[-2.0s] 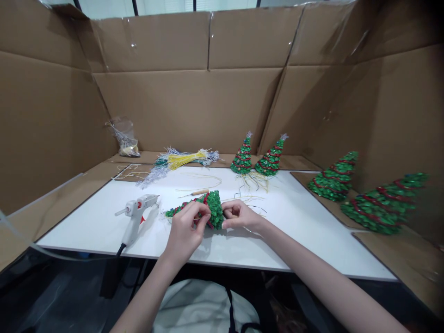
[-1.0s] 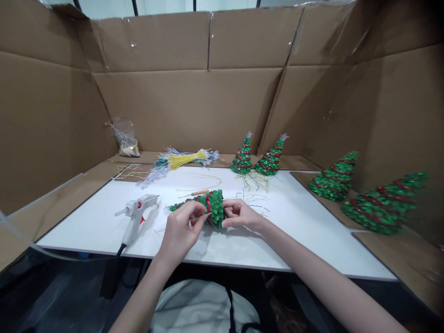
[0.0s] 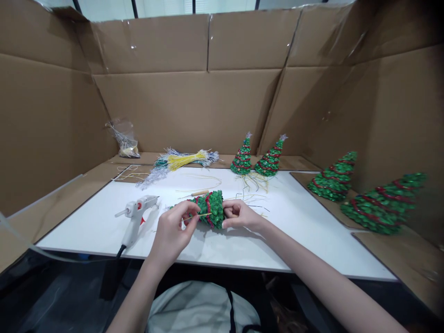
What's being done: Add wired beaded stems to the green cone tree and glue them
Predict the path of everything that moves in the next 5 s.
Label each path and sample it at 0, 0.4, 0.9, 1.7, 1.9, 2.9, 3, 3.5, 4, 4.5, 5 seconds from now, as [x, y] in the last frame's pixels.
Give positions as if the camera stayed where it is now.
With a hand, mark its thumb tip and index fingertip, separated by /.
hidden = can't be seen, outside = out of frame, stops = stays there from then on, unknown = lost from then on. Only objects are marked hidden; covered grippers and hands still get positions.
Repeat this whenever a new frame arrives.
left hand: [195, 216]/[199, 215] [198, 213]/[202, 213] [200, 212]/[206, 214] [203, 213]/[209, 215] [200, 213]/[206, 214] [197, 214]/[204, 215] [198, 214]/[204, 215] [200, 213]/[206, 215] [204, 215]/[208, 215] [191, 215]/[197, 214] [198, 215]/[205, 215]

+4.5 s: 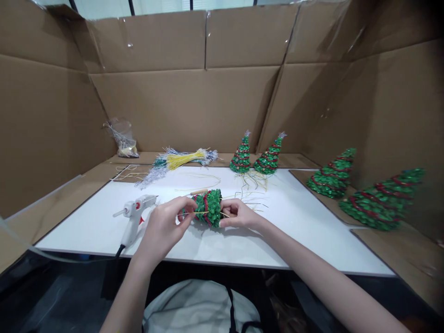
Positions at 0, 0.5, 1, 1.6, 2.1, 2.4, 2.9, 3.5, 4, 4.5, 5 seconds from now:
left hand: [190, 214]/[196, 213] [197, 214]/[204, 214] [198, 214]/[202, 212] [200, 214]/[207, 212] [197, 215]/[199, 211] [195, 217]/[196, 212] [200, 213]/[206, 207] [203, 211]/[205, 207] [205, 215]/[200, 207] [203, 212]/[199, 208] [207, 216]/[202, 208]
right hand: [218, 226]/[225, 218] [217, 226]/[228, 219] [218, 226]/[225, 220] [217, 226]/[222, 220] [218, 225]/[220, 220] [218, 226]/[221, 220] [218, 226]/[218, 220] [217, 226]/[217, 220] [218, 226]/[218, 220] [221, 207]/[230, 216] [220, 207]/[231, 216]

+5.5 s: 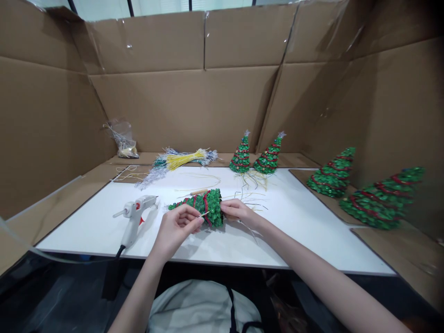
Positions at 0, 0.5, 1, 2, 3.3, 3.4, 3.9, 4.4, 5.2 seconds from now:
right hand: [220, 206]/[232, 215] [220, 207]/[231, 214] [219, 208]/[229, 217] [219, 208]/[226, 218] stops

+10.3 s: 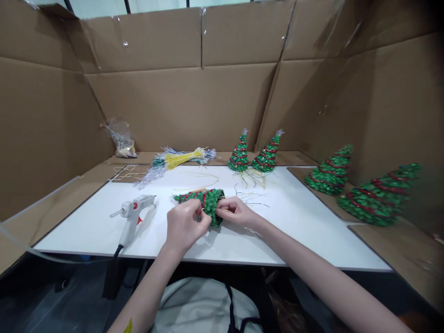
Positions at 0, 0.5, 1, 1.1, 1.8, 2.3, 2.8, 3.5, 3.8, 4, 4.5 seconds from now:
white hot glue gun: [133, 209] [133, 209] [133, 209] [133, 209] [135, 208] [154, 230] [169, 241] [170, 236] [170, 235] [170, 235] [166, 236]
left hand: [201, 212]/[199, 219] [175, 231]/[174, 238] unknown
right hand: [214, 212]/[225, 218] [214, 212]/[223, 217] [216, 214]/[223, 216] [216, 214]/[223, 216] [215, 213]/[221, 216] [215, 213]/[223, 217] [215, 213]/[225, 216] [210, 212]/[215, 215] stops

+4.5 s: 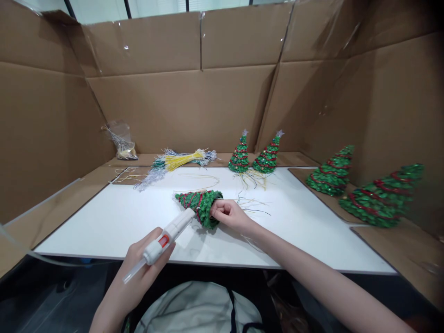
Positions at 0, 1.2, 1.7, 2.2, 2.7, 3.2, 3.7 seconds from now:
left hand: [170, 248]/[163, 255] [169, 252]/[159, 264] stops

